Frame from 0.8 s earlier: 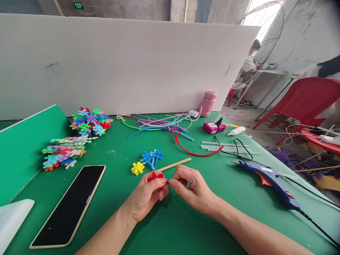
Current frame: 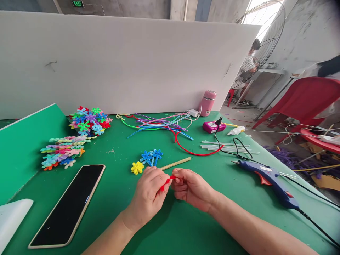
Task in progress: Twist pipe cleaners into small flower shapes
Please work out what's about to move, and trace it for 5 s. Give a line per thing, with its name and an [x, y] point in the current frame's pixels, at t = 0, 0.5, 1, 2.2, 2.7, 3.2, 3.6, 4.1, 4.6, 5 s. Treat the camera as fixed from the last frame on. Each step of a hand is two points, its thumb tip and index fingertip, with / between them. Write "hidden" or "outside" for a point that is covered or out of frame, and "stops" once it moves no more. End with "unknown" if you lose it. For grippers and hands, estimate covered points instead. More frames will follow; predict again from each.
red pipe cleaner flower: [165, 183] [154, 171] [156, 174] [157, 172] [155, 172] [157, 174] [153, 170] [154, 171] stops
left hand: [169, 181]/[173, 187] [162, 171]/[159, 178] [166, 175]/[162, 178] [167, 172]/[163, 181] [164, 171]/[160, 180] [166, 172]/[159, 184] [161, 168]/[158, 177] [163, 170]/[160, 176] [164, 172]/[160, 178] [165, 173]/[162, 177]
right hand: [174, 176]/[182, 180] [169, 178]/[168, 175] [170, 180]/[170, 184] [172, 173]/[177, 182] [170, 171]/[176, 180] [170, 173]/[176, 179] [171, 173]/[168, 173] [171, 178]/[172, 179] [170, 183]/[172, 186] [173, 182]/[177, 187]

